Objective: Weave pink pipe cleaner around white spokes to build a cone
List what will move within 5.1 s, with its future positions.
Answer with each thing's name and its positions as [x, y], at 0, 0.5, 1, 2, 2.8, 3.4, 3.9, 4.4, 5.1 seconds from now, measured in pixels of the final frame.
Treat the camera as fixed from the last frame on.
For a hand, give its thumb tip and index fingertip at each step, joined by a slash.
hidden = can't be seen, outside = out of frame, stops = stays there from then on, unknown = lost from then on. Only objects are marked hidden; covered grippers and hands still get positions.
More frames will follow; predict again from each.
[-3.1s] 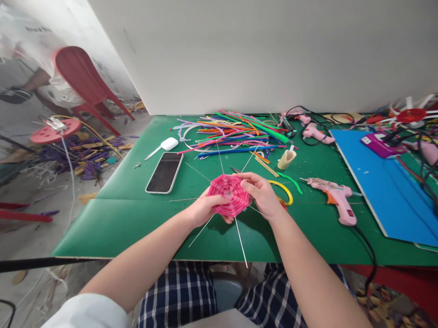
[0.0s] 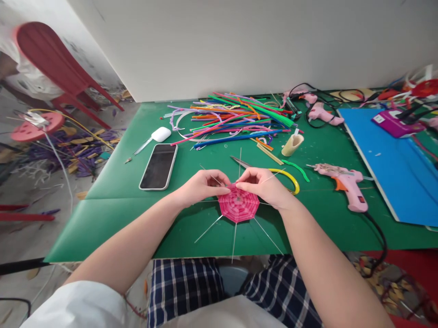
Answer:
pink woven pipe cleaner cone with white spokes: [239, 202] [238, 203] [238, 204] [234, 195] [227, 193] [223, 184] [224, 184] [223, 179] [218, 187]
left hand: [231, 192]/[230, 187] [229, 190]/[229, 188] [228, 191]/[231, 188] [225, 182]/[229, 177] [227, 185]/[231, 188] [220, 177]/[223, 181] [219, 184]/[226, 179] [199, 172]/[201, 171] [198, 174]/[200, 174]
right hand: [237, 186]/[239, 185] [236, 186]/[239, 185] [236, 188]/[238, 186] [240, 180]/[238, 177] [241, 174]/[237, 173] [235, 186]/[231, 183] [234, 187]/[234, 195] [243, 180]/[237, 169] [235, 185]/[228, 173]

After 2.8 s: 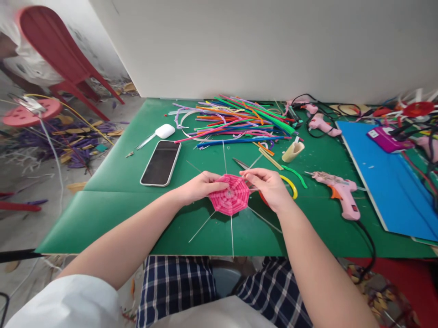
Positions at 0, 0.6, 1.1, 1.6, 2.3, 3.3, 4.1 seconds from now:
pink woven pipe cleaner cone with white spokes: [229, 194] [226, 184] [227, 185] [226, 180] [220, 187] stops
scissors with yellow and red handles: [279, 180] [279, 180] [279, 180] [279, 180] [279, 180] [263, 179] [280, 183]
left hand: [230, 185]/[233, 189] [224, 178]/[227, 182] [224, 185]/[230, 180] [204, 171]/[205, 170] [202, 174]/[204, 173] [224, 212]/[233, 163] [209, 163]/[213, 160]
right hand: [244, 176]/[240, 175] [238, 187]/[234, 184] [237, 188]/[236, 196] [246, 182]/[241, 171] [238, 187]/[232, 174] [255, 179]/[253, 170] [246, 183]/[242, 177]

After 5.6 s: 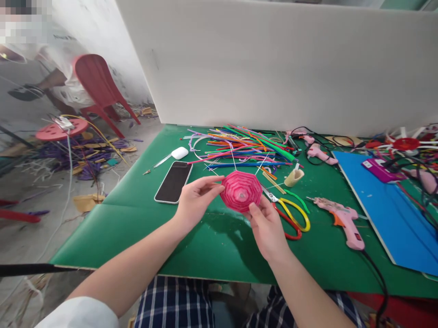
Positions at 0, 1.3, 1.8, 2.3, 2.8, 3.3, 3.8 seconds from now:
pink woven pipe cleaner cone with white spokes: [241, 192] [250, 206] stops
left hand: [223, 187]/[223, 178] [232, 208]/[230, 210] [231, 209]/[230, 211] [234, 214]/[235, 216] [233, 209]/[230, 211] stops
right hand: [250, 203]/[249, 190] [259, 203]/[253, 198] stops

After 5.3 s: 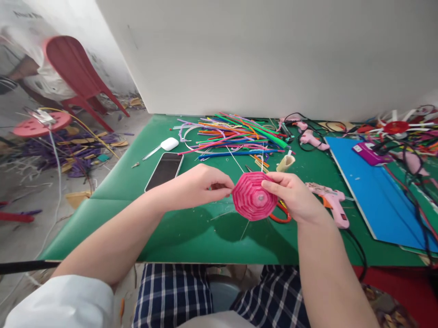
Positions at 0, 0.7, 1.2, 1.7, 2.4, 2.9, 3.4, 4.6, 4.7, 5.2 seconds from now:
pink woven pipe cleaner cone with white spokes: [255, 196] [263, 191] [260, 189] [255, 205] [257, 216] [257, 213] [256, 168] [257, 189] [257, 189] [253, 191]
left hand: [229, 192]/[235, 197] [238, 184]/[241, 188] [238, 179]/[243, 180] [237, 177]/[242, 181] [241, 200]/[241, 205] [240, 196]/[240, 202] [234, 165]/[235, 167] [237, 181]/[237, 186] [238, 181]/[237, 186] [240, 181]/[247, 179]
right hand: [259, 183]/[252, 180] [268, 179]/[261, 180] [267, 178]/[260, 178] [258, 191]/[252, 194] [253, 204]/[258, 211] [256, 199]/[255, 201] [280, 171]/[276, 158] [262, 184]/[254, 176] [262, 183]/[255, 177] [257, 187]/[250, 181]

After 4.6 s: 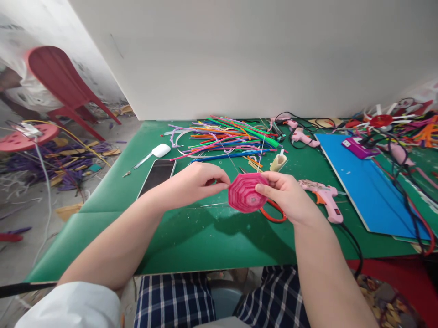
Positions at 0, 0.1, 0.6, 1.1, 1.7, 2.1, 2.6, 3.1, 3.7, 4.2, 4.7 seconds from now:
pink woven pipe cleaner cone with white spokes: [248, 192] [249, 192] [244, 195] [242, 196] [243, 195] [245, 204] [245, 180] [245, 184] [247, 185] [243, 184] [243, 185]
left hand: [227, 185]/[228, 190] [228, 185]/[229, 190] [230, 185]/[238, 183] [232, 183]/[235, 186] [230, 185]/[233, 186] [226, 188]/[235, 193] [220, 174]/[223, 179] [223, 179]/[226, 184] [226, 182]/[224, 187] [228, 172]/[232, 170] [230, 172]/[236, 170]
right hand: [252, 186]/[245, 179] [252, 186]/[246, 180] [248, 190]/[241, 184] [246, 192]/[240, 187] [247, 191]/[242, 186] [247, 193]/[241, 193] [276, 167]/[270, 173] [258, 176]/[254, 174] [258, 176]/[255, 174] [255, 178]/[253, 177] [255, 178]/[253, 176]

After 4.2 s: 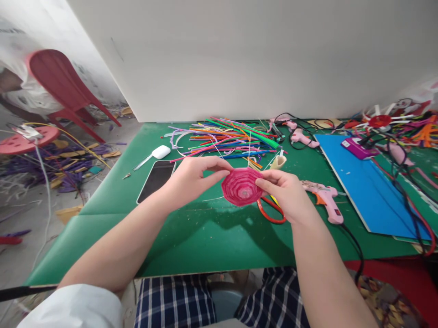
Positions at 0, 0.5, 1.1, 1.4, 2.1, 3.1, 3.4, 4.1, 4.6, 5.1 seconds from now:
pink woven pipe cleaner cone with white spokes: [243, 186] [243, 187] [244, 185] [241, 185] [241, 184] [243, 195] [244, 195] [243, 195] [250, 171] [231, 169]
left hand: [228, 173]/[232, 172] [230, 174]/[236, 172] [223, 166]/[227, 159] [229, 174]/[237, 162] [222, 171]/[230, 137] [226, 183]/[231, 185] [226, 184]/[232, 185] [226, 181]/[231, 184] [213, 153]/[217, 154] [223, 162]/[231, 163]
right hand: [254, 180]/[253, 178] [254, 179]/[253, 177] [255, 178]/[255, 177] [254, 180]/[254, 177] [256, 183]/[256, 180] [253, 185]/[252, 183] [253, 185]/[252, 183] [253, 183]/[253, 183] [265, 178]/[262, 174] [250, 188]/[236, 181]

